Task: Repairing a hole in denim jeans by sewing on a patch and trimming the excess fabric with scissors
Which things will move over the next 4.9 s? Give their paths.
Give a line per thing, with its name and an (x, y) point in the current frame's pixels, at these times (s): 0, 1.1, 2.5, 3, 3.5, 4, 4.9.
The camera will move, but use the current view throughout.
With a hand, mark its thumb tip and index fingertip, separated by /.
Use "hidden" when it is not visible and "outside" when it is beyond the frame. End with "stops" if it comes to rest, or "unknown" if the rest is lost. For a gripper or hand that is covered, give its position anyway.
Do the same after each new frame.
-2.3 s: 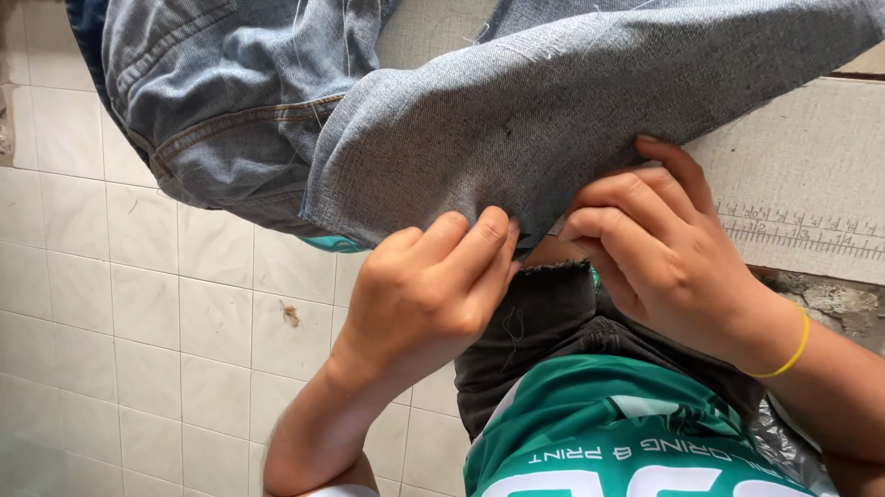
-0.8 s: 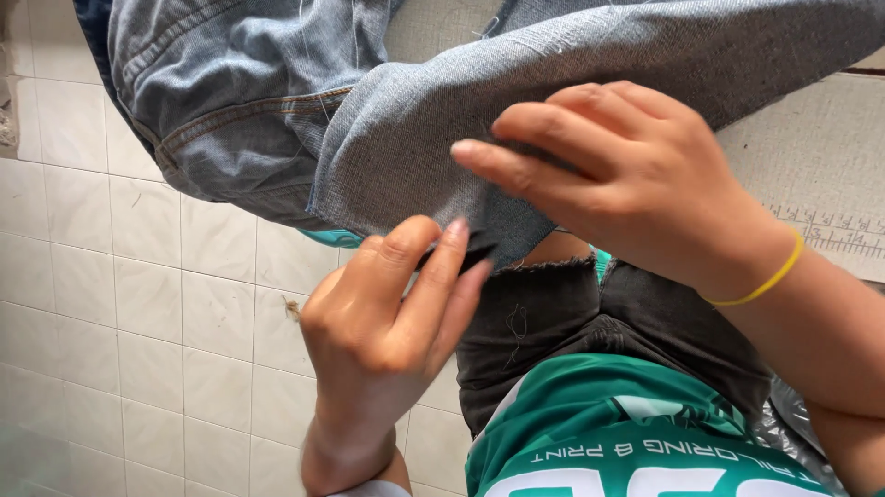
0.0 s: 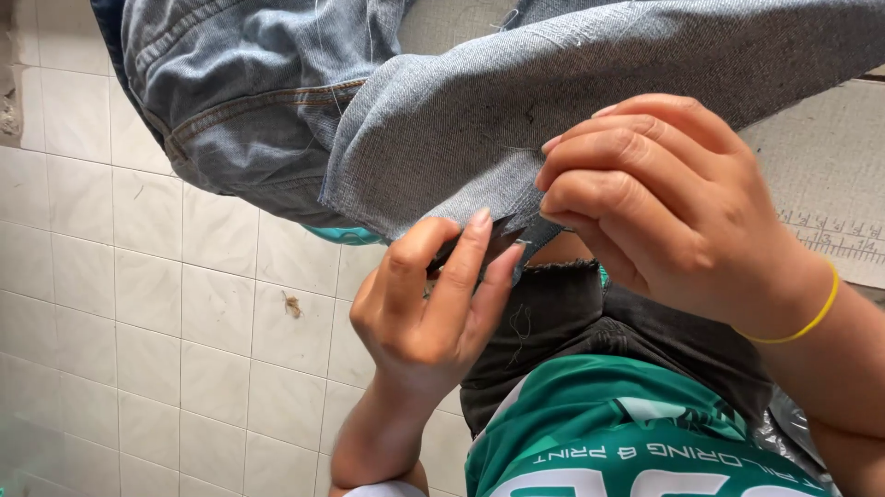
blue denim jeans: (429, 117) (423, 119) (430, 116) (435, 114) (435, 114) (435, 114) (454, 151)
small black thread snips: (487, 237) (461, 288) hidden (434, 244) (272, 258) (346, 238) (456, 207)
left hand: (511, 244)/(480, 217) (483, 286)/(469, 254) (528, 241)/(506, 244) (459, 245)/(416, 218) (293, 186)/(290, 152) (762, 207)/(786, 172) (548, 237)/(463, 144)
right hand: (564, 212)/(552, 196) (529, 247)/(534, 251) (559, 247)/(560, 242) (608, 166)/(629, 121) unknown

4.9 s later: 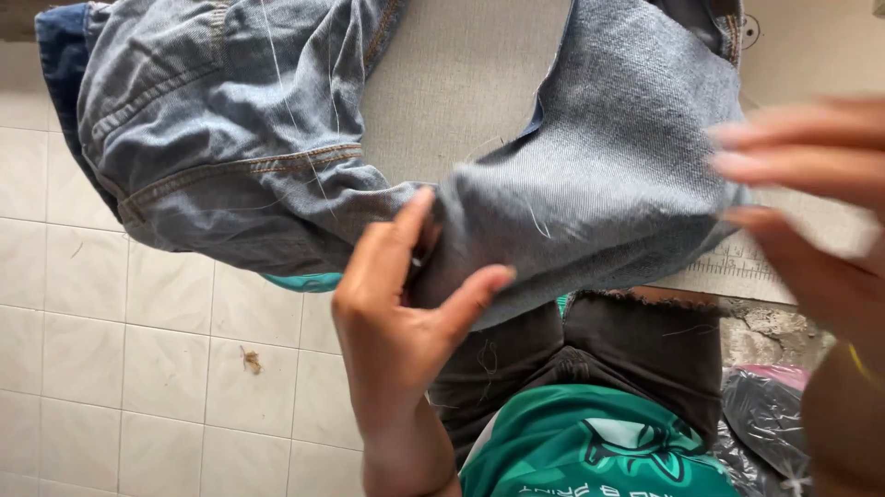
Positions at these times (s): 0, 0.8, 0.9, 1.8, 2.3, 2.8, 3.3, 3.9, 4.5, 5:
blue denim jeans: (415, 207) (426, 161) (284, 81) (395, 153) (405, 152) (371, 136) (383, 153) (396, 111) (210, 153) (245, 268)
small black thread snips: (419, 255) hidden hidden hidden hidden (405, 277) (359, 352) (306, 287) hidden hidden
left hand: (504, 278)/(422, 200) (220, 154)/(236, 154) (86, 105)/(130, 124) (409, 234)/(408, 198) (247, 48)/(246, 50) (393, 261)/(391, 200) (363, 320)/(379, 298) (321, 303)/(317, 269) (117, 90)/(134, 63) outside
right hand: (661, 225)/(655, 138) (606, 174)/(617, 144) (571, 86)/(569, 77) (531, 239)/(506, 167) (589, 240)/(546, 161) (491, 171)/(434, 121) (501, 214)/(463, 92) (502, 202)/(488, 158) (372, 103)/outside (438, 468)/(390, 405)

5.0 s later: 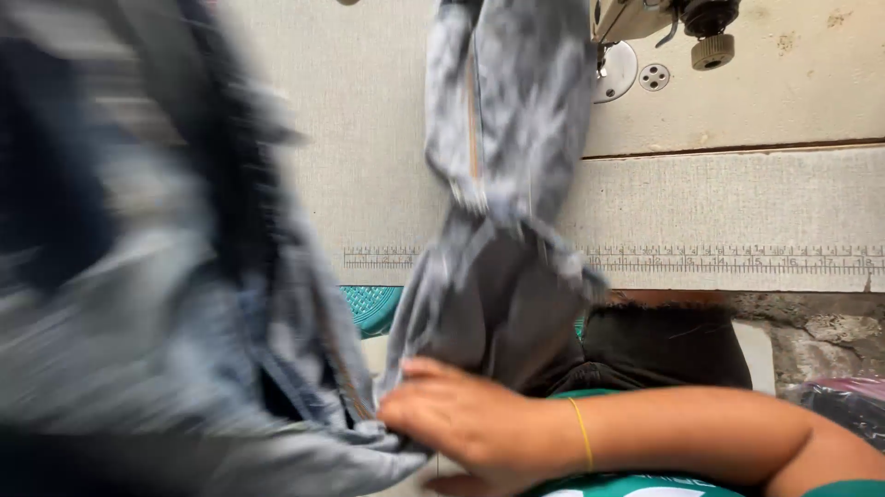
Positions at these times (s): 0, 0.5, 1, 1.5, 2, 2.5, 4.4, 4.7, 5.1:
blue denim jeans: (277, 318) (427, 219) (455, 226) (485, 216) (473, 208) (461, 240) stops
small black thread snips: hidden hidden hidden hidden (460, 333) (450, 315) (841, 188) stops
large scissors with cloth-wrapped handles: hidden hidden hidden hidden hidden hidden hidden (617, 388) (442, 363)
left hand: (373, 20)/(370, 11) (508, 88)/(466, 64) (523, 74)/(474, 43) (499, 87)/(462, 67) (517, 309)/(467, 288) (521, 303)/(483, 293) (758, 469)/(813, 454) outside/(635, 450) (539, 484)/(511, 426)
right hand: (425, 461)/(386, 414) (561, 367)/(539, 292) (648, 363)/(646, 318) (757, 296)/(773, 271) (698, 376)/(686, 370) (716, 358)/(723, 353) unknown

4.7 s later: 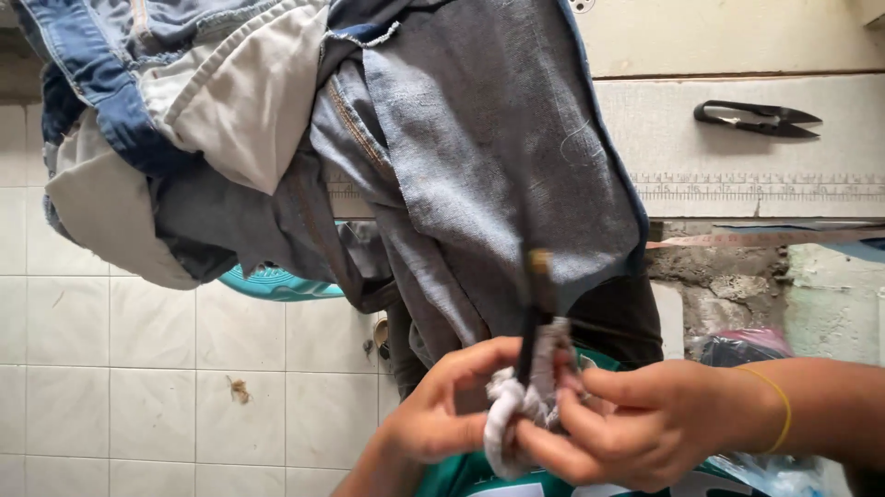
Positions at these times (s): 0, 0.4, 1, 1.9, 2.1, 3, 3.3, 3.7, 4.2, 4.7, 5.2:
blue denim jeans: (359, 152) (359, 152) (359, 152) (365, 153) (366, 155) (395, 185) (391, 171) (400, 175) (400, 185) stops
large scissors with cloth-wrapped handles: (535, 290) (358, 281) (310, 229) (243, 267) (274, 286) (346, 381) (329, 341) (336, 322) (368, 308) stops
left hand: (500, 427)/(551, 353) (456, 393)/(433, 346) (434, 287)/(371, 265) (367, 351)/(326, 318) (373, 403)/(370, 314) (306, 483)/(307, 443) (262, 437)/(267, 401) (261, 411)/(273, 367) (259, 373)/(275, 344) (253, 375)/(289, 349) (245, 374)/(289, 339)
right hand: (572, 427)/(529, 415) (559, 193)/(592, 160) (754, 75)/(782, 57) (440, 230)/(460, 150) (458, 250)/(459, 190) (567, 345)/(535, 306) (544, 350)/(534, 298) (521, 346)/(512, 319) (509, 351)/(507, 319) (512, 360)/(508, 330) (514, 352)/(507, 319)

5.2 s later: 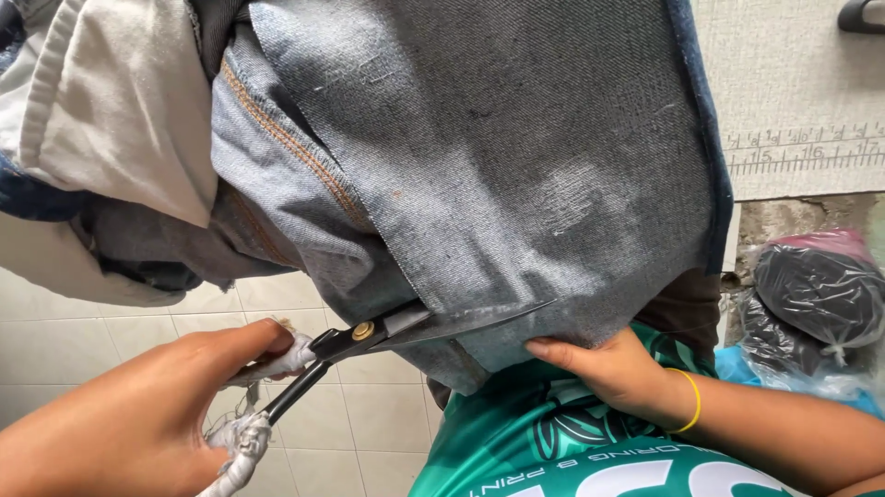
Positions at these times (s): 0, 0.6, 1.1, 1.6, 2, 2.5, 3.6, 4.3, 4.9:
blue denim jeans: (380, 166) (374, 156) (367, 139) (364, 140) (363, 140) (352, 133) (352, 144) (326, 107) (330, 102)
large scissors with cloth-wrapped handles: (362, 333) (361, 338) (357, 331) (385, 324) (414, 314) (432, 313) (485, 305) (558, 262) (603, 279)
denim offcut: hidden hidden hidden hidden hidden hidden hidden (608, 294) (627, 314)
left hand: (227, 437)/(273, 382) (211, 448)/(267, 405) (213, 435)/(223, 418) (262, 429)/(274, 405) (284, 416)/(300, 391) (312, 408)/(332, 383) (379, 401)/(397, 374) (461, 383)/(455, 354) (480, 383)/(492, 362)
right hand: (536, 350)/(529, 304) (517, 348)/(507, 305) (518, 341)/(509, 301) (527, 350)/(516, 314) (531, 349)/(517, 316) (530, 356)/(517, 322) (538, 348)/(521, 329) (537, 339)/(524, 314) (582, 364)/(567, 331)

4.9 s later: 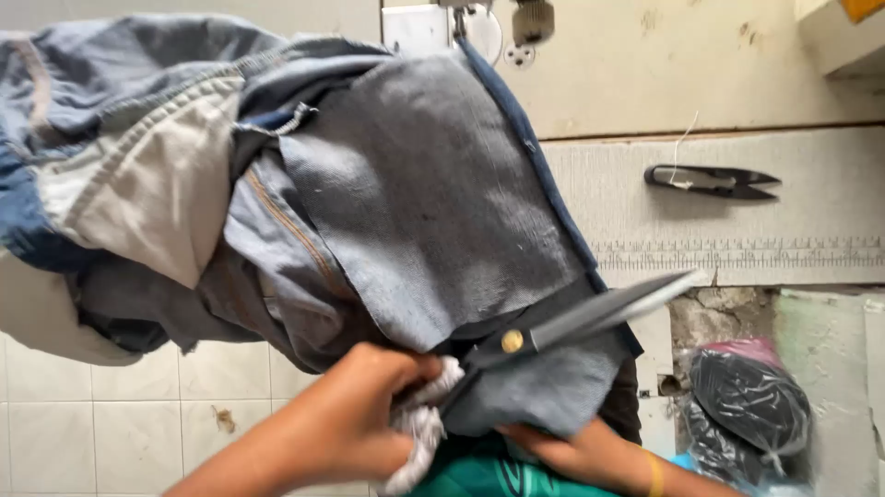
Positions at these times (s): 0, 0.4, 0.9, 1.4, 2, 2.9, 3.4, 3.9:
blue denim jeans: (318, 200) (318, 200) (320, 221) (316, 166) (307, 185) (314, 206) (311, 218) (311, 218)
large scissors with cloth-wrapped handles: (512, 342) (416, 407) (83, 186) outside (101, 123) (83, 346) (235, 389) (233, 394)
denim offcut: (546, 387) (596, 260) (673, 62) stops
left hand: (410, 431)/(422, 412) (374, 488)/(374, 423) (227, 236)/(147, 255) outside (208, 258)/(162, 205) (225, 409)/(225, 390) (318, 458)/(286, 437) (314, 456)/(282, 432)

